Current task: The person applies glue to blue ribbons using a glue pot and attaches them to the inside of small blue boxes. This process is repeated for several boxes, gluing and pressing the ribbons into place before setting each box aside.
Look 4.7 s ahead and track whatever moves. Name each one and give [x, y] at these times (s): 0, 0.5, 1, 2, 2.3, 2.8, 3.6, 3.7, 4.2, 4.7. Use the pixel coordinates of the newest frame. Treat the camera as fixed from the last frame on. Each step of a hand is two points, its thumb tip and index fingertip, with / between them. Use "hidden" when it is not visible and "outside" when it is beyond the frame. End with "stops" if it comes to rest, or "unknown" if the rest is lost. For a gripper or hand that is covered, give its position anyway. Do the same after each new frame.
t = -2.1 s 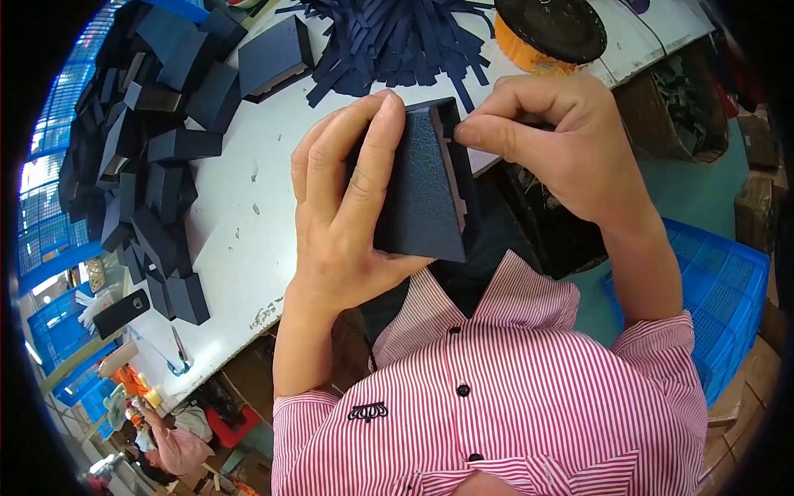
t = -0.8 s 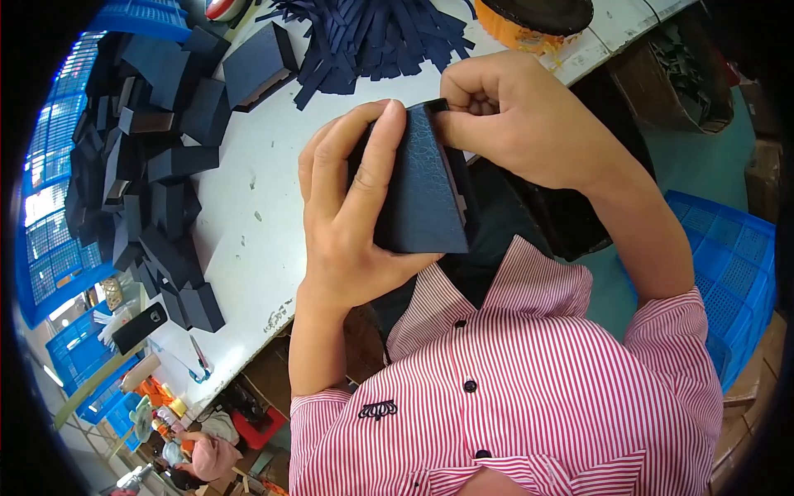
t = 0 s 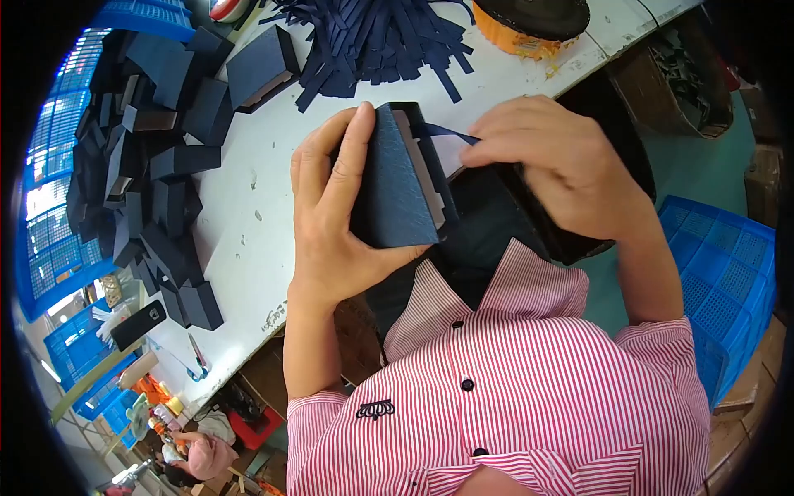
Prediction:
small navy box: [399, 176] [410, 163] [431, 164] [448, 144] [448, 139] [433, 135] [368, 176] [369, 178] [375, 182] [391, 184]
navy ribbon strip: [457, 134] [580, 120] [591, 94] [542, 95] [536, 96] [519, 95] [469, 121] [469, 123] [459, 124] [450, 132]
left hand: [433, 228]/[365, 106] [438, 216]/[378, 96] [445, 216]/[415, 99] [458, 194]/[441, 78] [457, 189]/[440, 74] [453, 183]/[419, 67] [417, 208]/[312, 98] [417, 210]/[310, 100] [418, 221]/[323, 108] [426, 219]/[360, 117]
right hand: [524, 160]/[483, 157] [659, 149]/[622, 144] [663, 70]/[637, 61] [565, 42]/[553, 56] [559, 48]/[548, 65] [556, 87]/[544, 86] [460, 200]/[459, 187] [458, 198]/[457, 189] [452, 194]/[454, 193] [441, 198]/[458, 197]

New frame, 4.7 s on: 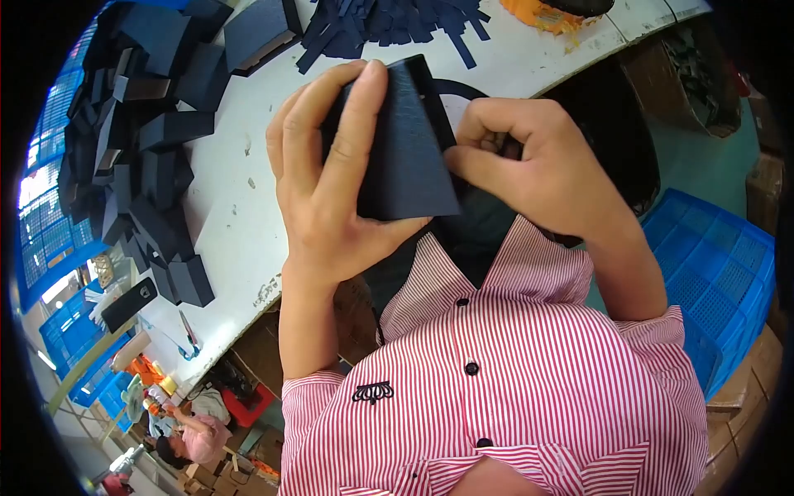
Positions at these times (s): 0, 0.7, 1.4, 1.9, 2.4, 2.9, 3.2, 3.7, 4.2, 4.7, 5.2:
small navy box: [403, 143] [362, 131] [373, 243] [317, 194] [431, 183] [451, 205] [469, 228] [447, 194] [429, 128] [433, 111] [428, 106]
navy ribbon strip: [469, 92] [435, 82] [386, 163] [263, 217] [436, 191] [451, 205] [463, 227] [441, 200] [415, 148] [420, 130] [412, 131]
navy ribbon strip: hidden [445, 44] [445, 44] [453, 42] [465, 57] [432, 69] [452, 75] [653, 184] [608, 19] [595, 7] [597, 21]
left hand: [438, 185]/[374, 63] [411, 165]/[291, 70] [258, 325]/[378, 116] [368, 303]/[311, 115] [417, 230]/[444, 103] [441, 261]/[478, 107] [444, 287]/[488, 136] [433, 257]/[466, 100] [431, 184]/[403, 43] [435, 166]/[407, 31] unknown
right hand: [457, 162]/[474, 162] [501, 137]/[471, 92] [426, 286]/[446, 239] [467, 65]/[478, 59] [495, 67]/[489, 80] [515, 62]/[486, 39] [496, 100]/[466, 105] unknown

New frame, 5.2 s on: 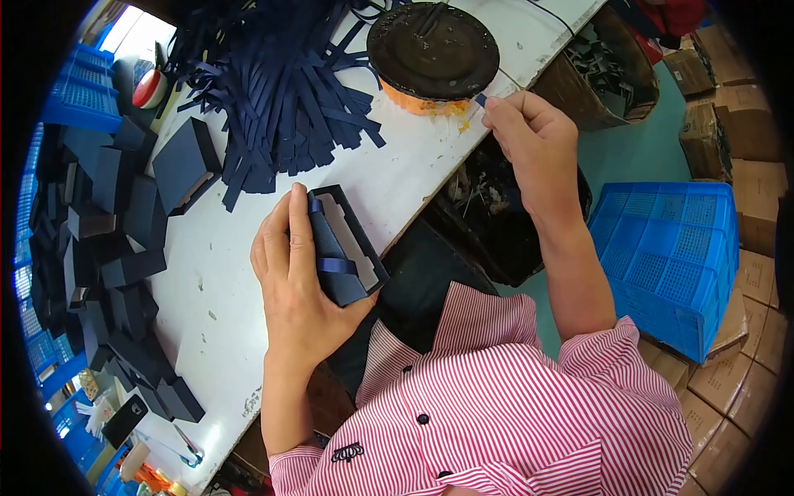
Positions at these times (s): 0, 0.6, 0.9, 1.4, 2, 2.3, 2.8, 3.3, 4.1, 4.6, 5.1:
small navy box: [337, 250] [329, 252] [342, 286] [345, 315] [367, 305] [350, 306] [344, 308] [339, 305] [356, 279] [395, 251] [384, 237]
navy ribbon strip: [329, 277] [320, 286] [343, 327] [352, 356] [373, 329] [355, 336] [343, 335] [336, 331] [351, 304] [393, 278] [381, 265]
navy ribbon strip: [481, 100] [483, 130] [393, 250] [397, 250] [401, 251] [365, 284] [373, 278] [368, 272] [478, 255] [459, 215] [435, 192]
right hand: [488, 101]/[484, 122] [488, 134]/[488, 152] [417, 239]/[412, 229] [364, 270]/[369, 258] [369, 253]/[398, 246] [365, 255]/[386, 270] [385, 242]/[367, 240] [427, 272]/[388, 270] [572, 159]/[545, 190] [488, 112]/[473, 132] [465, 101]/[457, 122]

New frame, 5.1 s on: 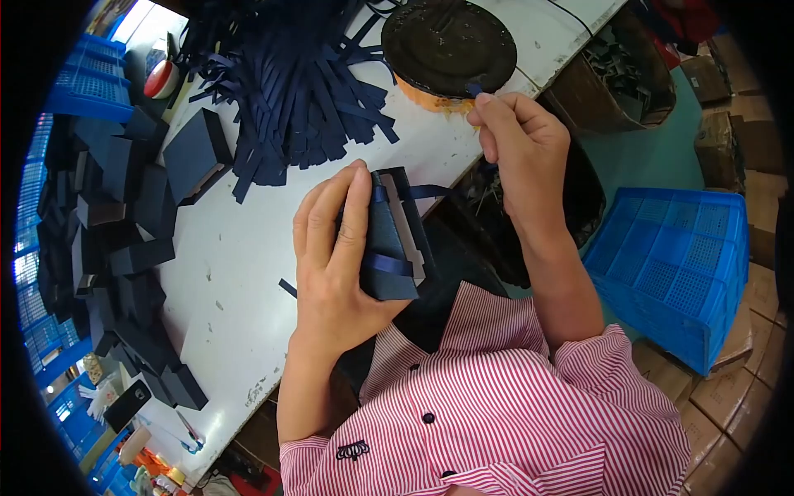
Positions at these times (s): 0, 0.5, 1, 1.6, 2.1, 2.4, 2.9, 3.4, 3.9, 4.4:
small navy box: [393, 236] [387, 231] [350, 237] [304, 303] [311, 319] [332, 302] [310, 308] [289, 308] [250, 469] hidden
navy ribbon strip: [390, 264] [384, 261] [354, 272] [321, 350] [328, 364] [348, 341] [322, 341] [291, 330] hidden hidden
navy ribbon strip: [447, 192] [445, 188] [419, 184] [365, 228] [365, 241] [368, 225] [360, 232] [345, 272] [235, 429] hidden
left hand: [398, 265]/[372, 168] [400, 263]/[357, 163] [379, 258]/[298, 170] [337, 287]/[216, 274] [343, 299]/[235, 296] [339, 297]/[288, 267] [332, 292]/[239, 266] [332, 312]/[222, 276] [260, 454]/[228, 476] [222, 374]/[182, 364]
right hand: [481, 99]/[472, 121] [481, 99]/[472, 121] [465, 192]/[454, 184] [379, 303]/[375, 299] [374, 319]/[376, 316] [364, 302]/[371, 294] [353, 314]/[368, 296] [373, 296]/[362, 277] [286, 177]/[269, 178] [254, 184]/[254, 178]

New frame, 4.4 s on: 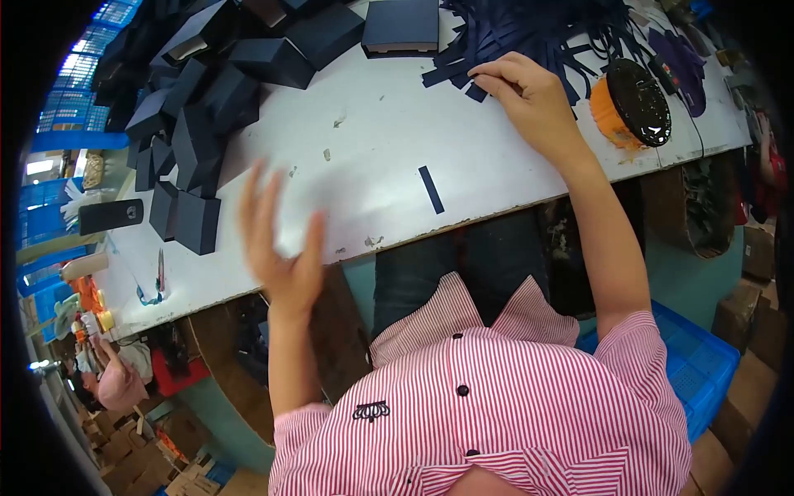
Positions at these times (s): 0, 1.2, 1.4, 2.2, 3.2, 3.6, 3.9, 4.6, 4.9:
small navy box: [401, 27] [409, 17] [416, 87] [447, 143] [523, 162] [528, 163] [549, 184] [549, 195] [554, 202]
navy ribbon strip: [478, 91] [596, 169] [612, 185] [658, 158] [661, 154] [653, 165] [621, 186] hidden hidden
left hand: [307, 211]/[279, 167] [422, 35]/outside [432, 117]/[415, 46] [396, 200]/[458, 99] [491, 206]/[538, 115] [508, 206]/[538, 114] [527, 232]/[557, 117] [532, 244]/[566, 143] [531, 242]/[579, 163]
right hand: [481, 80]/[480, 77] [604, 178]/[591, 178] [622, 191]/[610, 179] [666, 166]/[653, 169] [667, 159]/[654, 166] [657, 170]/[648, 177] [628, 195]/[625, 191] [595, 185]/[597, 190] [578, 184]/[590, 192]

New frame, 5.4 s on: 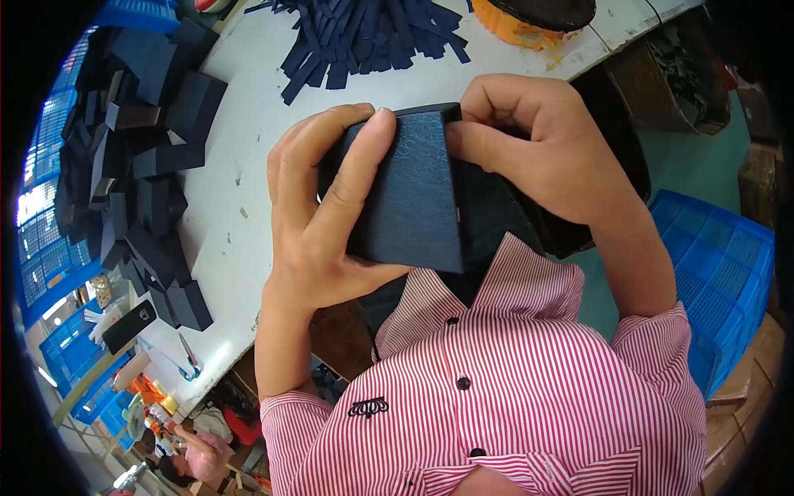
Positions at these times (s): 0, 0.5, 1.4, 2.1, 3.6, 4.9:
small navy box: [407, 188] [392, 192] [404, 176] [459, 156] [393, 131] [361, 173]
navy ribbon strip: hidden [457, 135] [600, 129] [554, 120] [496, 99] [458, 117]
left hand: [413, 244]/[393, 117] [421, 259]/[353, 113] [419, 232]/[376, 112] [455, 214]/[457, 93] [419, 190]/[339, 58] [397, 213]/[301, 97]
right hand: [447, 134]/[460, 145] [523, 160]/[489, 139] [709, 169]/[661, 165] [583, 37]/[567, 55] [516, 156]/[506, 130] [449, 190]/[451, 188]

